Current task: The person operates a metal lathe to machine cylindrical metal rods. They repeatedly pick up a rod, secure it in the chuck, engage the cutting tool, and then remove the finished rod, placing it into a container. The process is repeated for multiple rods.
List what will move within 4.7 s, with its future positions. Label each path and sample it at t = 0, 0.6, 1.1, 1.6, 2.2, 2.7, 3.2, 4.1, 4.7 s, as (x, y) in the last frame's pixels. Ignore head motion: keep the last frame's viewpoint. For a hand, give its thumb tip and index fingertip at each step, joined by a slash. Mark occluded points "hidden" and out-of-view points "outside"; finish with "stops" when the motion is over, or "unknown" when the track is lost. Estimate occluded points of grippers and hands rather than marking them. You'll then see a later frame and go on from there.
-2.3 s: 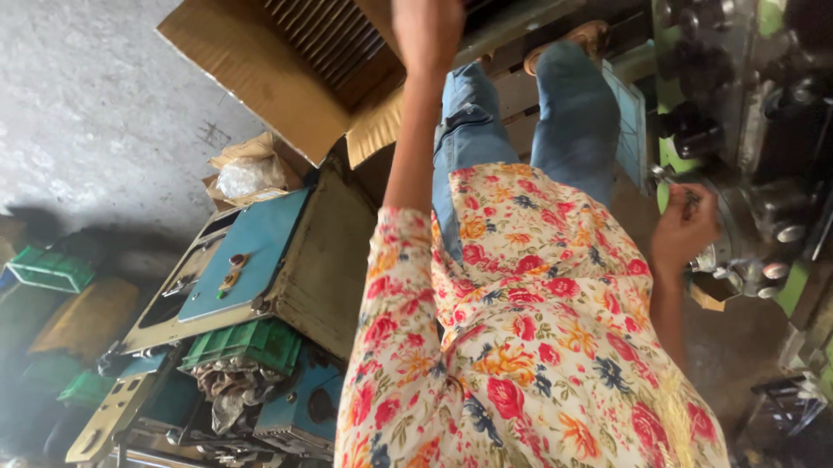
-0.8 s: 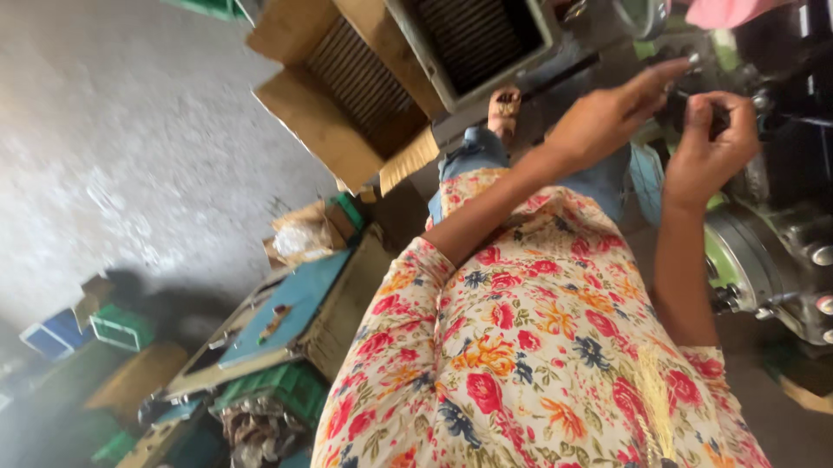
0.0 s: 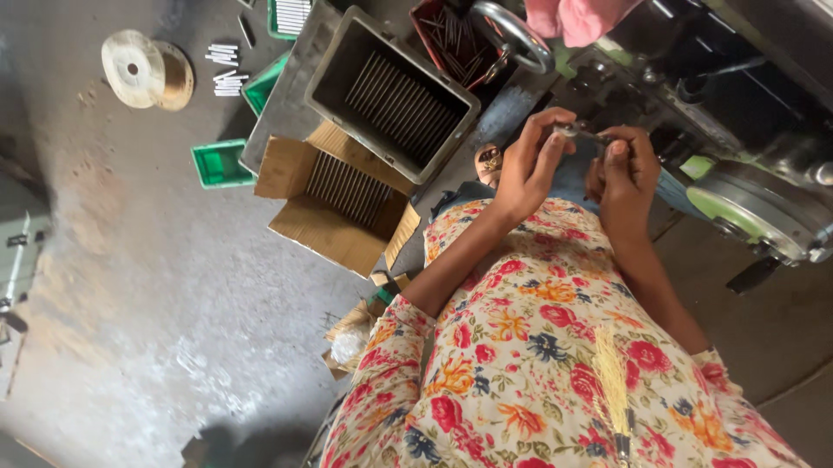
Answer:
steel driving dog clamp: (573, 131) (586, 183) (536, 133) (576, 155) (603, 110) (720, 42) outside outside outside
cylindrical steel rod: (560, 133) (535, 163) (517, 184) (522, 211) (561, 145) (646, 96) (781, 44) outside outside
left hand: (557, 136)/(565, 116) (581, 192)/(590, 161) (545, 132)/(544, 129) (585, 166)/(581, 161) (597, 115)/(587, 133) (721, 54)/(688, 77) outside/(815, 36) outside outside
right hand: (616, 142)/(603, 140) (604, 161)/(596, 185) (574, 150)/(574, 143) (603, 179)/(609, 177) (633, 127)/(656, 140) (758, 79)/(784, 75) outside unknown

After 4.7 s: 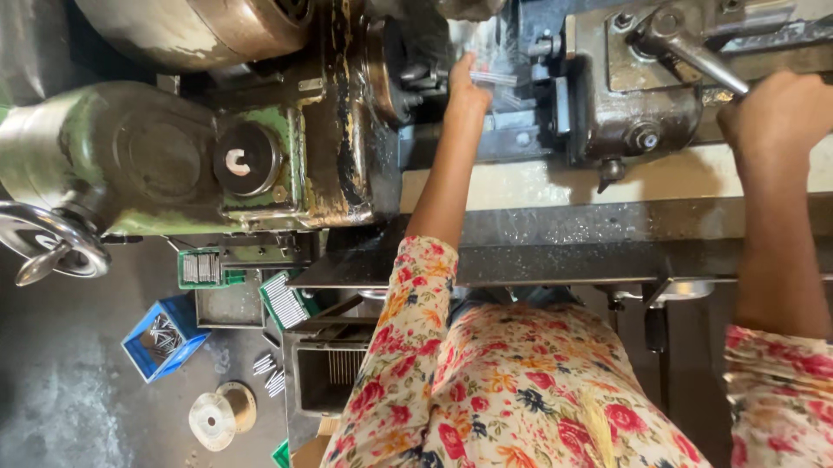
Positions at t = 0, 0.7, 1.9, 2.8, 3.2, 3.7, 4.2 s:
steel driving dog clamp: (440, 82) (433, 111) (420, 103) (420, 76) stops
steel driving dog clamp: (441, 75) (448, 85) (428, 81) (417, 103) (415, 103) (412, 105) (407, 110)
cylindrical steel rod: (488, 78) (477, 103) (461, 92) (462, 63) stops
cylindrical steel rod: (482, 73) (481, 89) (460, 81) (462, 77) (460, 77) (457, 80) (459, 111)
steel tailstock lever with black knob: (709, 65) (724, 47) (723, 46) (700, 69) (709, 71) (713, 76) (749, 63)
left hand: (472, 27)/(472, 32) (450, 68)/(446, 66) (423, 56)/(423, 60) (427, 54)/(430, 54) (426, 57)/(429, 56) (423, 55)/(428, 56) (401, 77)/(419, 69)
right hand: (735, 113)/(767, 112) (742, 65)/(763, 41) (738, 49)/(751, 22) (715, 113)/(747, 108) (734, 101)/(742, 94) (734, 100)/(737, 88) (812, 286)/(818, 283)

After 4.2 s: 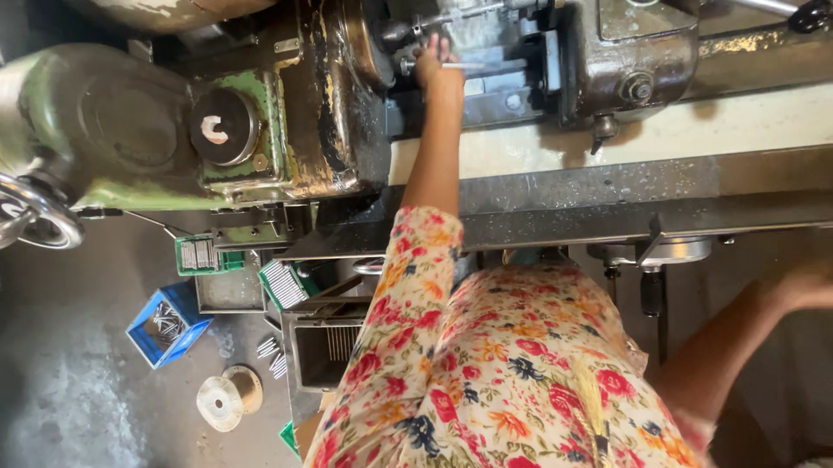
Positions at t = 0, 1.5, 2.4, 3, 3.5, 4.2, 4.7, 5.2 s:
steel driving dog clamp: (407, 64) (422, 332) (495, 265) (598, 295) (600, 271) (536, 299) (427, 271) (416, 303)
cylindrical steel rod: (462, 65) (388, 349) (390, 338) hidden hidden hidden hidden hidden
cylindrical steel rod: hidden hidden hidden hidden hidden (381, 411) (416, 276) (410, 308)
left hand: (400, 28)/(420, 18) (418, 322)/(410, 332) (387, 324)/(386, 326) unknown
right hand: (827, 244)/(832, 242) (431, 306)/(436, 320) (493, 265)/(505, 258) (598, 295)/(605, 289) (599, 275)/(603, 267) (535, 299)/(536, 291) (429, 273)/(436, 269) (430, 301)/(430, 300)

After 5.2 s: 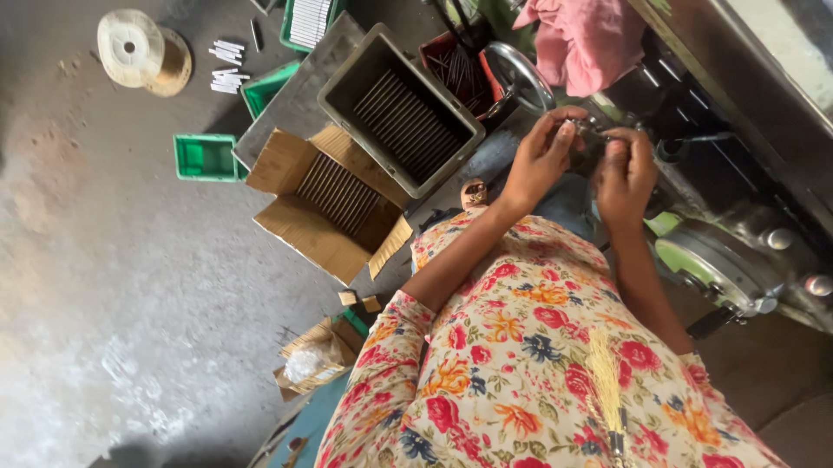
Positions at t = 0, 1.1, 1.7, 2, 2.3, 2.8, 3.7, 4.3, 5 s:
steel driving dog clamp: (586, 127) (519, 145) (533, 161) (535, 152) (538, 164) (554, 132) (671, 104) (812, 76) (798, 43)
cylindrical steel rod: (569, 126) (495, 183) (519, 169) (518, 166) (520, 176) (524, 164) (617, 142) (755, 103) (722, 93)
left hand: (571, 128)/(582, 115) (519, 138)/(513, 146) (545, 163)/(535, 167) (545, 156)/(539, 156) (547, 169)/(540, 166) (566, 143)/(556, 142) (679, 109)/(645, 129) (821, 86)/(771, 110) (796, 64)/(765, 73)
right hand: (612, 138)/(604, 138) (541, 163)/(545, 154) (548, 182)/(550, 170) (551, 168)/(555, 161) (552, 184)/(554, 173) (573, 151)/(580, 145) (696, 129)/(700, 149) outside/(831, 131) outside

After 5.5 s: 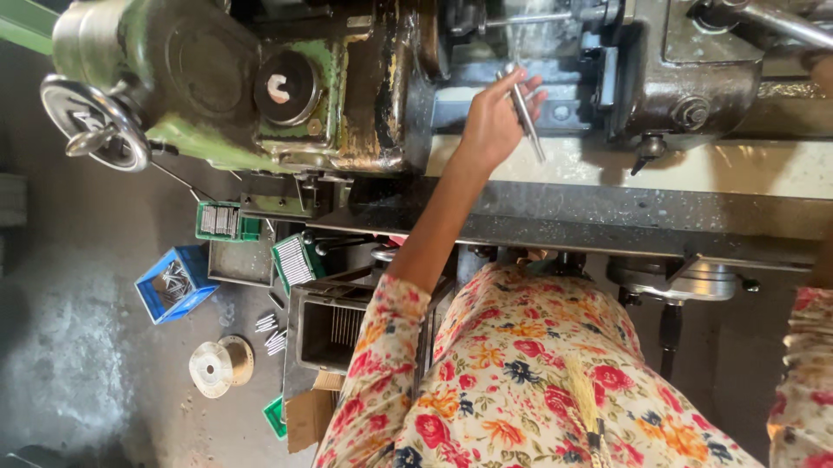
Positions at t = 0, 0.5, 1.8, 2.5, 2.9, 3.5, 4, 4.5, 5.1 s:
steel driving dog clamp: (479, 20) (479, 20) (497, 37) (500, 38) (472, 52) (474, 55) (470, 58) stops
steel driving dog clamp: (509, 72) (486, 52) (477, 71) (483, 69) (485, 25) (483, 27) (479, 32) stops
cylindrical steel rod: (527, 20) (527, 20) (533, 43) (540, 41) (519, 48) stops
cylindrical steel rod: (526, 117) (547, 58) (525, 68) (532, 68) (523, 29) stops
steel tailstock lever with black knob: (784, 25) (783, 35) (796, 29) (794, 26) (797, 26) (809, 21) (769, 59) (783, 71) (765, 57)
left hand: (517, 65)/(530, 62) (517, 10)/(521, 8) (500, 12)/(496, 16) (501, 14)/(497, 18) outside (490, 2)/(495, 1) stops
right hand: (765, 42)/(790, 60) (776, 41)/(805, 49) (787, 55)/(818, 49) (789, 51)/(814, 46) (799, 56)/(822, 51) (809, 50)/(826, 47) (800, 103)/(812, 102) (792, 100)/(807, 95) (788, 98)/(814, 96)

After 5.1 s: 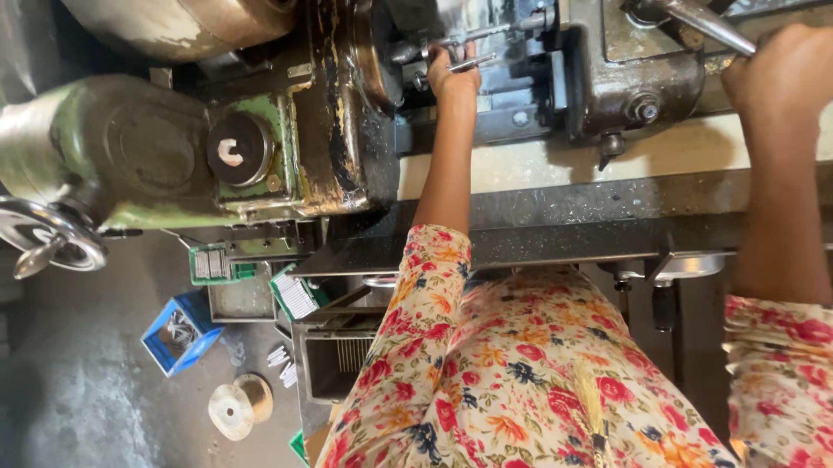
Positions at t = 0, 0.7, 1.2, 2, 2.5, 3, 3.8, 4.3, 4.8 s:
steel driving dog clamp: (422, 82) (421, 75) (419, 71) (390, 301) (441, 280) (431, 283) (477, 218) (665, 248) (630, 245)
cylindrical steel rod: (466, 65) (465, 59) (460, 82) (392, 304) (436, 309) (426, 294) (430, 297) hidden hidden
steel tailstock lever with black knob: (712, 26) (720, 11) (747, 8) hidden hidden hidden hidden hidden hidden
left hand: (429, 23)/(435, 22) (424, 15)/(434, 13) (421, 31)/(433, 31) (408, 286)/(402, 286) (442, 272)/(435, 278) (422, 277)/(423, 274) (427, 286)/(435, 282) unknown
right hand: (740, 65)/(765, 60) (764, 42)/(777, 32) (829, 268)/outside (546, 237)/(556, 240) (465, 253)/(464, 264) (444, 256)/(458, 266) (487, 214)/(497, 207) (677, 239)/(681, 232) (637, 240)/(645, 233)

